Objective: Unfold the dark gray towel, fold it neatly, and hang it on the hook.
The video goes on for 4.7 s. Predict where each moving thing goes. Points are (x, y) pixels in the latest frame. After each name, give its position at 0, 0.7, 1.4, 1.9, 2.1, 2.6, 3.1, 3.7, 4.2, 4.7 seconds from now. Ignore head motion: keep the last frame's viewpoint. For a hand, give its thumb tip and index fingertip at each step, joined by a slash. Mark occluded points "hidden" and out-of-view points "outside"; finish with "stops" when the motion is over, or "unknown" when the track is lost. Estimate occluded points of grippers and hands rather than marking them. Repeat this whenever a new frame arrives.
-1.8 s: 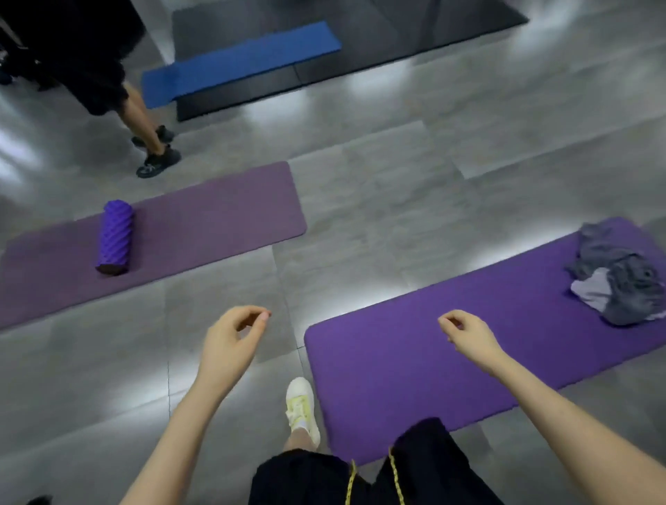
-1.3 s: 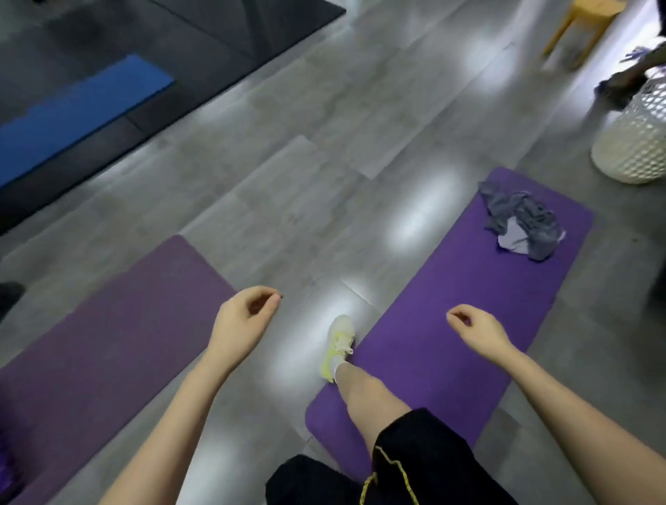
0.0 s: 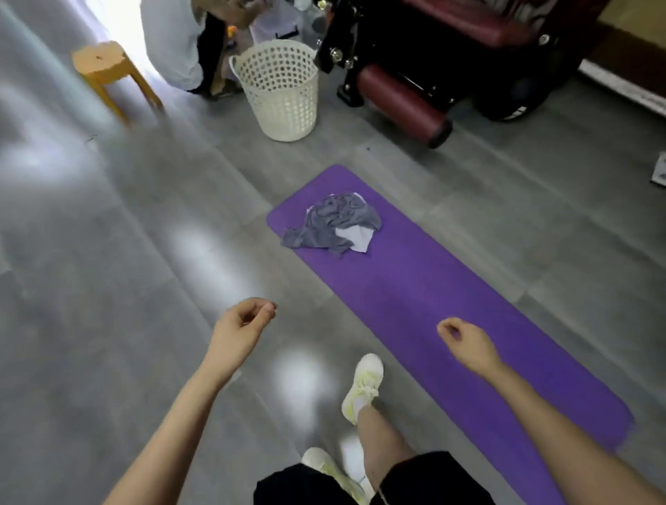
dark gray towel: (331, 220) (331, 220) (331, 220) (328, 213) (329, 213) (358, 239) (449, 300) (439, 319) (434, 319) (449, 325)
left hand: (270, 306)/(278, 311) (331, 196)/(334, 198) (362, 217)/(361, 212) (369, 218)/(370, 205) (369, 215)/(367, 206) (386, 229)/(386, 221) (498, 304)/(502, 294) (440, 303)/(441, 299) (400, 271)/(399, 260) (408, 270)/(411, 263)
right hand: (437, 328)/(437, 330) (405, 225)/(404, 229) (383, 240)/(383, 242) (384, 239)/(383, 244) (387, 240)/(387, 243) (394, 228)/(412, 220) (510, 300)/(525, 296) (486, 338)/(495, 334) (466, 305)/(478, 297) (491, 320)/(490, 317)

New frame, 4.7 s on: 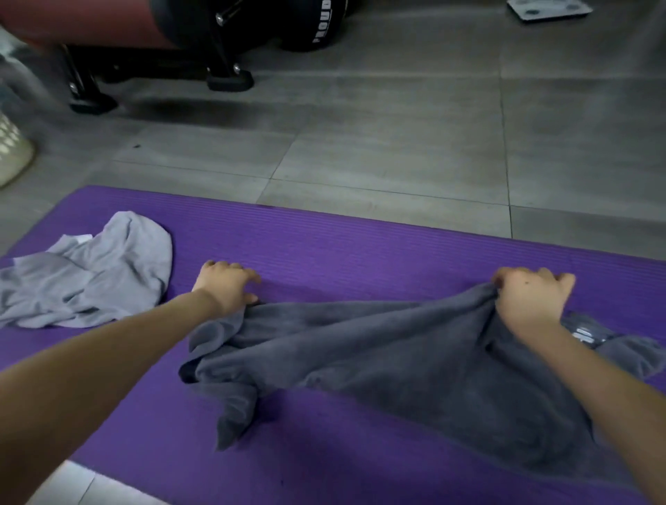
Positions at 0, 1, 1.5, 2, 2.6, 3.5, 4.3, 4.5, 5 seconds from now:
dark gray towel: (427, 364) (381, 364) (334, 324) (351, 293) (370, 325) (340, 361) (357, 350) (365, 351) (371, 363)
left hand: (260, 290)/(261, 271) (228, 299)/(228, 284) (197, 229)/(191, 222) (210, 307)/(203, 300) (209, 361)/(213, 355) (166, 404)/(178, 391) (340, 315)/(349, 292) (338, 293)/(339, 286) (429, 290)/(426, 283)
right hand: (508, 288)/(498, 284) (337, 307)/(349, 303) (335, 246)/(339, 244) (304, 312)/(315, 309) (318, 391)/(331, 384) (276, 457)/(287, 460) (463, 277)/(477, 262) (456, 329)/(457, 333) (480, 326)/(473, 311)

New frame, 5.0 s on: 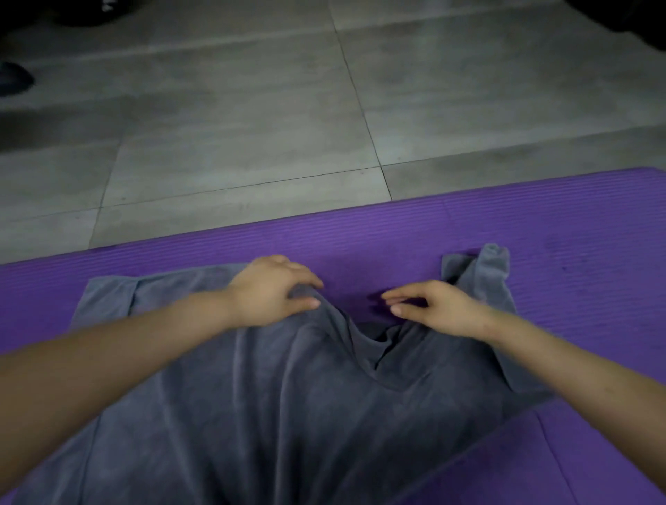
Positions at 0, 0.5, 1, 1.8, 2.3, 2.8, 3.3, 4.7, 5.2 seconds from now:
dark gray towel: (291, 401) (297, 389) (313, 344) (287, 331) (318, 341) (335, 345) (320, 364) (364, 372) (355, 376)
left hand: (323, 302)/(322, 285) (369, 297)/(358, 294) (386, 155)/(380, 157) (432, 334)/(424, 322) (465, 382)/(451, 363) (461, 478)/(455, 465) outside/(453, 492) outside outside
right hand: (387, 310)/(378, 295) (394, 313)/(403, 314) (529, 158)/(550, 154) (560, 356)/(570, 338) (646, 362)/(649, 371) outside outside outside outside

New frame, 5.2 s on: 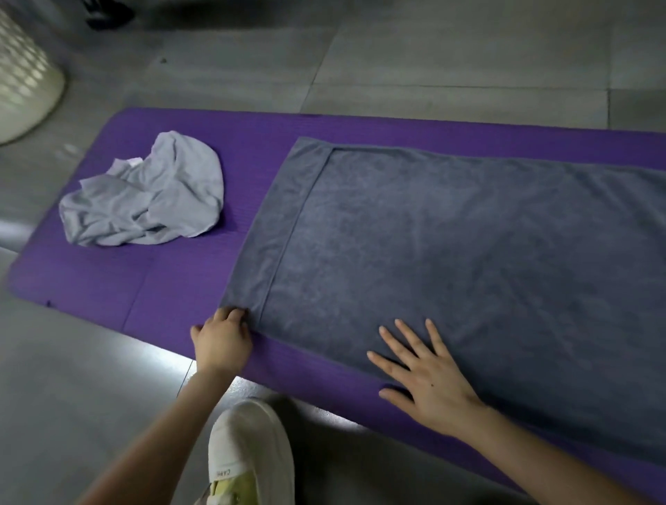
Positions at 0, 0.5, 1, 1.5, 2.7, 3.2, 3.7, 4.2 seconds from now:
dark gray towel: (499, 276) (511, 282) (471, 257) (498, 286) (402, 259) (420, 252) (412, 261) (400, 261)
left hand: (240, 323)/(242, 314) (460, 295)/(470, 287) (615, 350)/(636, 321) (632, 285)/(608, 273) (454, 254)/(460, 255) (471, 265)/(475, 260) (483, 283)/(479, 275) (436, 255)/(433, 249)
right hand: (380, 387)/(374, 352) (610, 338)/(607, 321) outside outside (563, 143)/(593, 122) (601, 273)/(598, 252) (568, 238)/(575, 239) (642, 88)/(641, 89)

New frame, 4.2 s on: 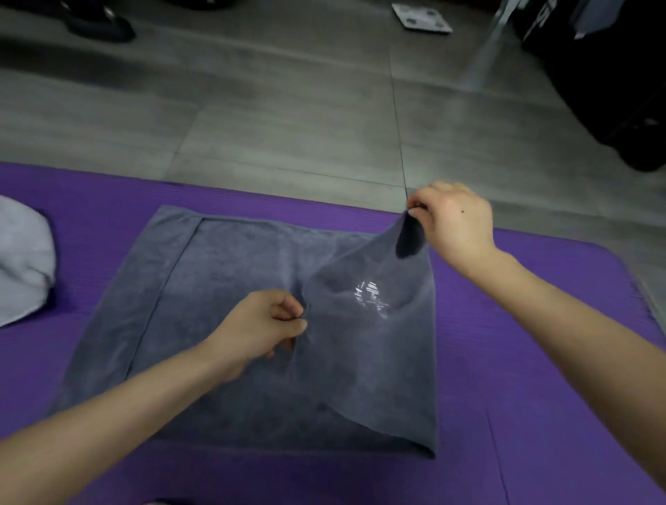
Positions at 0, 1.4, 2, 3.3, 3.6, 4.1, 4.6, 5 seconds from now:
dark gray towel: (276, 328) (245, 321) (246, 315) (246, 315) (246, 315) (246, 315) (247, 317) (208, 319)
left hand: (305, 322)/(302, 318) (110, 303)/(121, 298) (218, 242)/(218, 229) (187, 262)/(193, 246) (144, 358)/(152, 336) (62, 394)/(59, 372) (45, 408)/(29, 393) (48, 377)/(55, 366)
right hand: (414, 204)/(414, 204) (220, 233)/(213, 221) (337, 233)/(347, 226) (314, 271)/(330, 253) (315, 376)/(332, 356) (348, 399)/(373, 391) (350, 398)/(358, 406) (214, 350)/(220, 336)

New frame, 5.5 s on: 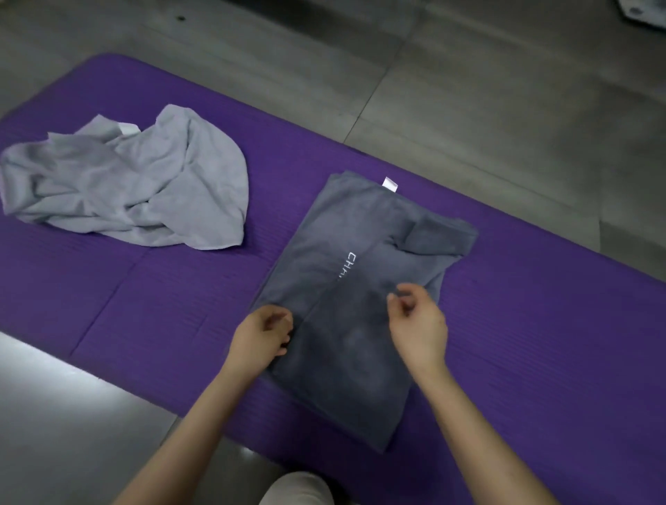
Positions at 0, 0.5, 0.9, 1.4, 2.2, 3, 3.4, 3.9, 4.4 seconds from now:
dark gray towel: (354, 302) (352, 303) (352, 291) (341, 296) (396, 319) (405, 329) (414, 329) (420, 370) (420, 347)
left hand: (287, 316)/(292, 318) (316, 320)/(308, 310) (272, 308)/(268, 314) (257, 308)/(246, 305) (328, 255)/(331, 233) (350, 370)/(363, 373) (352, 400)/(351, 387) (320, 382)/(319, 383) (355, 274)/(352, 280)
right hand: (394, 293)/(400, 282) (423, 226)/(430, 216) (414, 147)/(427, 139) (401, 194)/(407, 171) (525, 352)/(564, 360) (543, 398)/(561, 405) (492, 422)/(491, 401) (517, 463)/(507, 457) (521, 354)/(525, 353)

